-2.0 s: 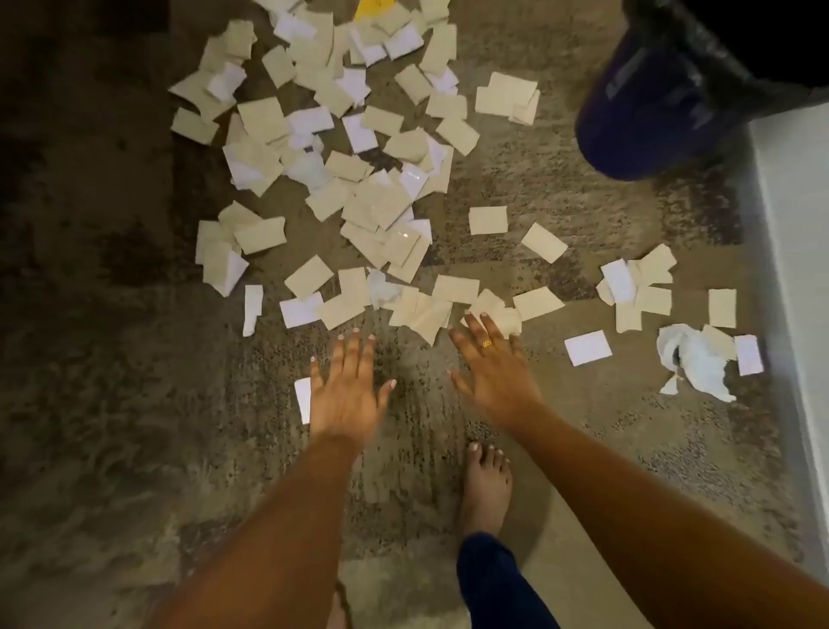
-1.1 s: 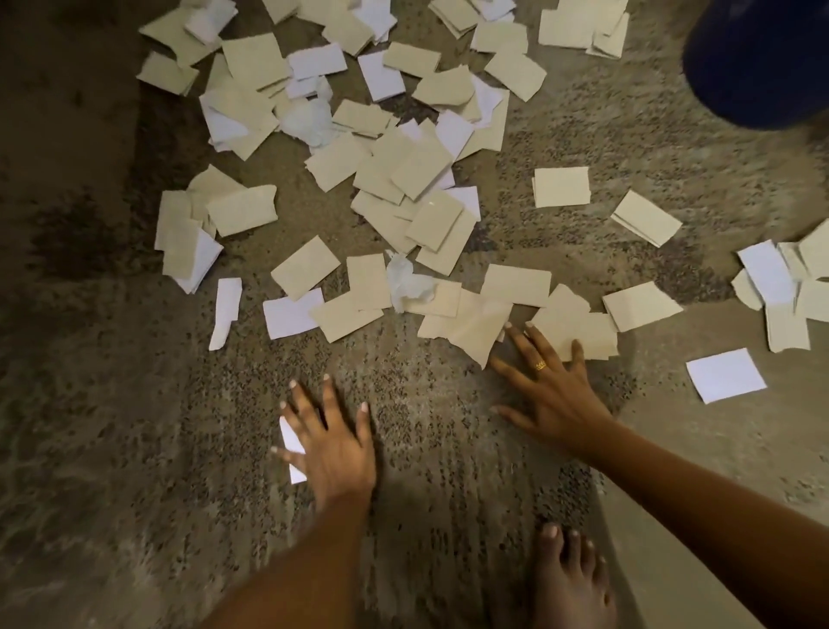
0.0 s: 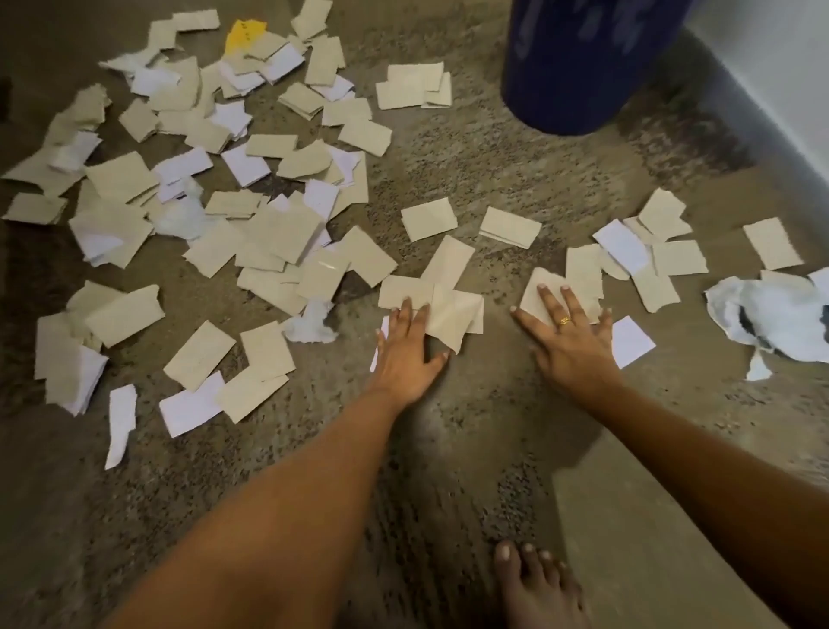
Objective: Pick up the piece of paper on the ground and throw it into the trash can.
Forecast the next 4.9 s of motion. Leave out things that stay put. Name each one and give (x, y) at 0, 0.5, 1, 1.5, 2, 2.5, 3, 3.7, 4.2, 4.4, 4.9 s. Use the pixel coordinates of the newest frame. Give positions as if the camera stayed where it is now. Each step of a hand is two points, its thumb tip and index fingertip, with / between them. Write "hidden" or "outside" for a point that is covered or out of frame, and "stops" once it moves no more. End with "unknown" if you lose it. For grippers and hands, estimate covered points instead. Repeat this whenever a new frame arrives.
bunch of torn beige paper: (443, 313) (481, 295) (504, 274) (506, 284) (509, 288) (508, 291) (509, 292) (509, 255) outside outside hidden
bunch of beige and white paper scraps: (622, 248) (622, 248) (622, 248) (603, 243) (564, 255) (553, 255) (550, 269) (609, 241) outside outside outside
bunch of beige paper pieces: (554, 298) (561, 310) (564, 283) (558, 289) (547, 284) (542, 285) (546, 298) (574, 269) stops
white paper card: (382, 344) (419, 334) (456, 325) stops
left hand: (445, 346)/(422, 298) (507, 336)/(473, 276) (501, 274)/(490, 266) (529, 289)/(497, 220) (523, 293)/(501, 231) (519, 292)/(504, 239) (517, 288)/(498, 254) (522, 244)/(504, 218) outside outside outside
right hand: (528, 335)/(514, 296) (579, 332)/(627, 298) (574, 289)/(605, 256) (560, 273)/(609, 227) (528, 309)/(557, 244) (534, 307)/(554, 247) (569, 284)/(556, 256) (615, 237)/(633, 226) outside outside outside

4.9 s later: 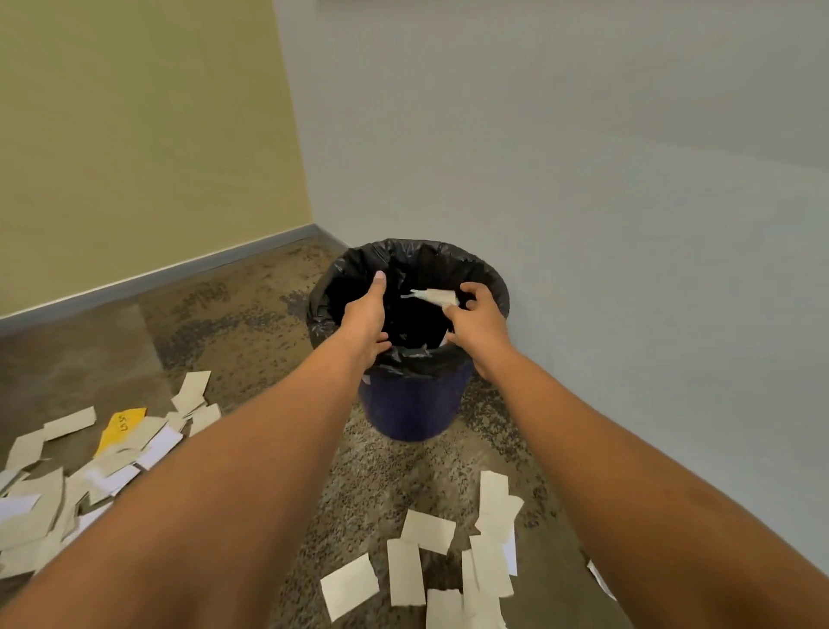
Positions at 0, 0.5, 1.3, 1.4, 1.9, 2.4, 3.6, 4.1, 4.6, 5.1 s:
bunch of beige paper pieces: (457, 610) (457, 610) (457, 610) (457, 610) outside outside (455, 574) (430, 368) (407, 284) hidden
left hand: (381, 273)/(370, 303) (408, 385)/(414, 384) outside/(424, 522) outside/(420, 526) (436, 624)/(423, 536) outside/(439, 570) (445, 570)/(438, 533) (404, 356)/(385, 336) (355, 280)/(347, 278) (374, 298)/(375, 300)
right hand: (446, 305)/(457, 286) (473, 383)/(465, 381) (472, 551)/(490, 493) (467, 547)/(486, 487) (453, 600)/(458, 544) outside/(455, 579) (488, 572)/(472, 546) (483, 385)/(482, 366) (424, 286)/(432, 291) (439, 275)/(446, 299)

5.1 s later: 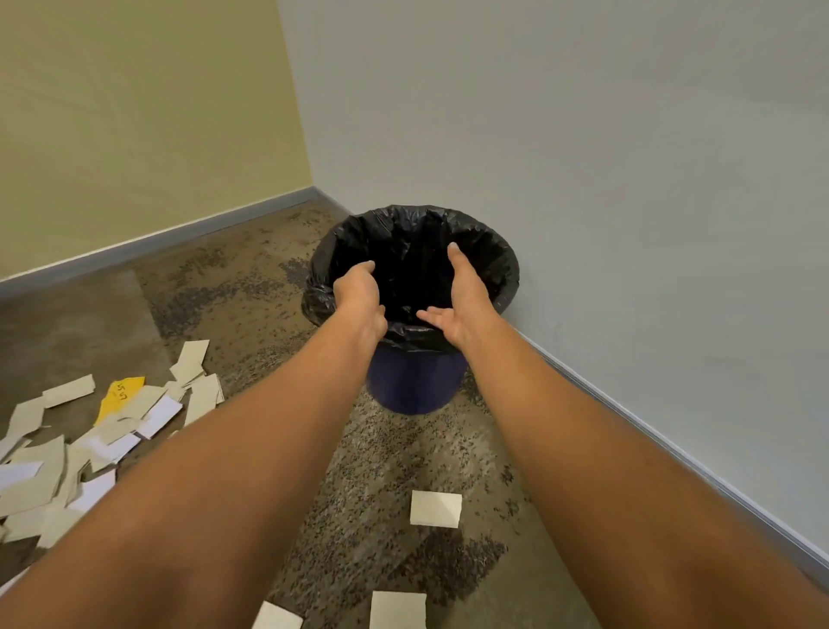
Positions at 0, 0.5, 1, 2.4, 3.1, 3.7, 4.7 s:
large crumpled white tissue: (643, 573) (643, 573) (643, 573) (643, 573) (552, 587) (543, 581) (543, 581)
white paper card: (679, 503) (679, 503) (679, 503) (679, 494) (531, 503) (524, 508) (524, 508)
beige paper card: (435, 508) (435, 508) (435, 508) (444, 514) (442, 514) (438, 528) (424, 566)
beige paper card: (614, 467) (614, 467) (614, 467) (614, 467) (614, 467) (555, 455) (448, 512)
left hand: (374, 269)/(376, 271) (461, 358)/(471, 366) (515, 531)/(492, 493) (503, 551)/(476, 497) (490, 551)/(473, 501) (472, 568)/(449, 509) outside/(429, 592)
right hand: (445, 245)/(452, 271) (471, 358)/(462, 345) (584, 519)/(605, 495) (622, 492)/(667, 470) (510, 525)/(503, 504) (526, 470)/(550, 444) (467, 628)/(471, 560)

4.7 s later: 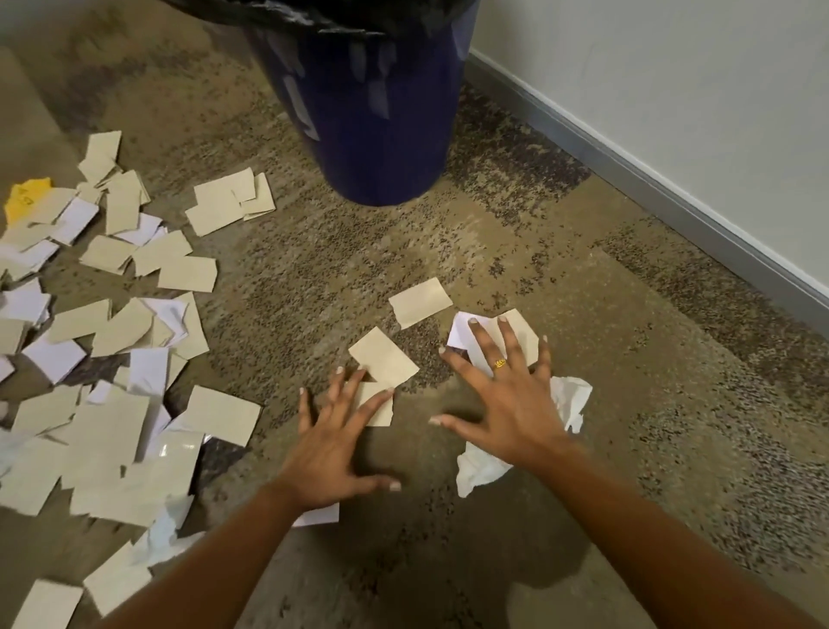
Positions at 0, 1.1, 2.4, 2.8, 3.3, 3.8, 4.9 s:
large crumpled white tissue: (525, 428) (513, 374) (521, 352) outside outside hidden hidden
white paper card: (319, 514) (387, 402) (373, 344) outside outside hidden hidden
white paper card: (471, 336) (461, 334) (454, 298) hidden hidden hidden hidden
beige paper card: (383, 357) (391, 365) (376, 367) outside outside hidden hidden
beige paper card: (420, 302) (420, 302) (420, 302) (420, 302) (420, 302) (420, 302) (256, 360)
left hand: (407, 482)/(390, 380) (410, 425)/(413, 328) (374, 321)/(351, 312) outside outside outside (207, 442)/(158, 411)
right hand: (430, 410)/(442, 351) (443, 378)/(488, 302) (476, 325)/(473, 300) outside outside outside (249, 418)/(248, 346)

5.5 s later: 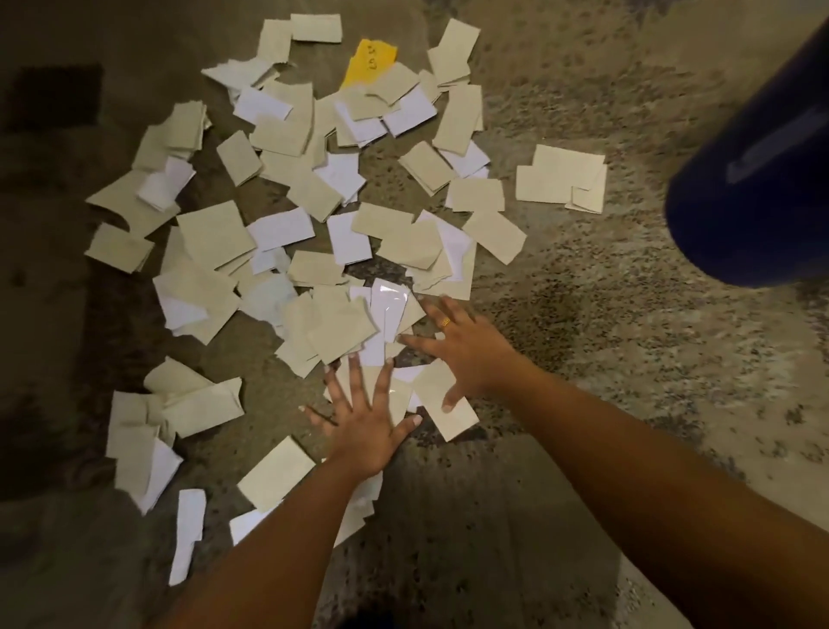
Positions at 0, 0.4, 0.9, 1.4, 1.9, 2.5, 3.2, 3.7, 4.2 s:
bunch of beige and white paper cards: (352, 322) (352, 322) (352, 322) (352, 322) (352, 322) (352, 322) (365, 296) (375, 311) (400, 309)
small crumpled white tissue: (368, 490) (368, 490) (368, 490) (368, 490) (352, 457) (387, 427) (419, 399) stops
narrow white paper strip: (188, 534) (188, 534) (188, 534) (188, 534) (190, 509) (240, 449) (276, 355) (289, 377) (289, 377)
left hand: (428, 404)/(382, 355) (419, 427)/(388, 363) (415, 414)/(381, 355) (383, 416)/(357, 368) (226, 498)/(173, 504) (291, 415)/(247, 403) (367, 327)/(348, 284) (346, 348)/(352, 309) (340, 355)/(365, 304)
right hand: (440, 405)/(398, 325) (418, 384)/(388, 323) (439, 445)/(407, 401) (422, 368)/(413, 341) (345, 560)/(293, 551) (371, 402)/(353, 378) (375, 383)/(391, 286) (407, 351)/(402, 311) (448, 332)/(437, 306)

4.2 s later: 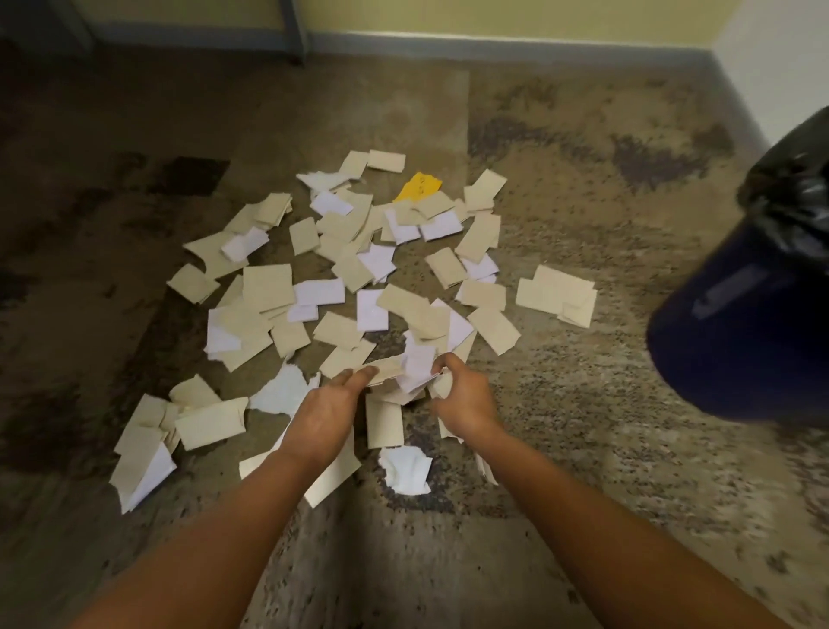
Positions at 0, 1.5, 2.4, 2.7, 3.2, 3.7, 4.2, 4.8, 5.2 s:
small crumpled white tissue: (405, 469) (405, 469) (405, 469) (387, 471) (443, 447) (449, 442) (451, 429) (464, 407) (472, 422)
narrow white paper strip: (292, 416) (292, 416) (292, 416) (292, 416) (295, 412) (305, 386) (305, 386) (305, 386) hidden
white paper card: (224, 536) (224, 536) (224, 536) (224, 536) (224, 536) (266, 485) (306, 451) stops
stack of beige and white paper scraps: (168, 434) (168, 434) (168, 434) (168, 434) (168, 434) (168, 434) (178, 425) (241, 411) (348, 405)
left hand: (343, 395)/(375, 357) outside (436, 378)/(427, 349) (368, 408)/(363, 379) (296, 443)/(267, 420) (311, 409)/(270, 398) (241, 396)/(197, 384) (270, 390)/(229, 374) (389, 400)/(360, 359)
right hand: (441, 397)/(436, 372) outside (504, 389)/(500, 358) (379, 472)/(373, 423) (420, 413)/(418, 401) (421, 409)/(423, 394) (421, 398)/(425, 370) (374, 461)/(379, 416) (448, 407)/(458, 399)

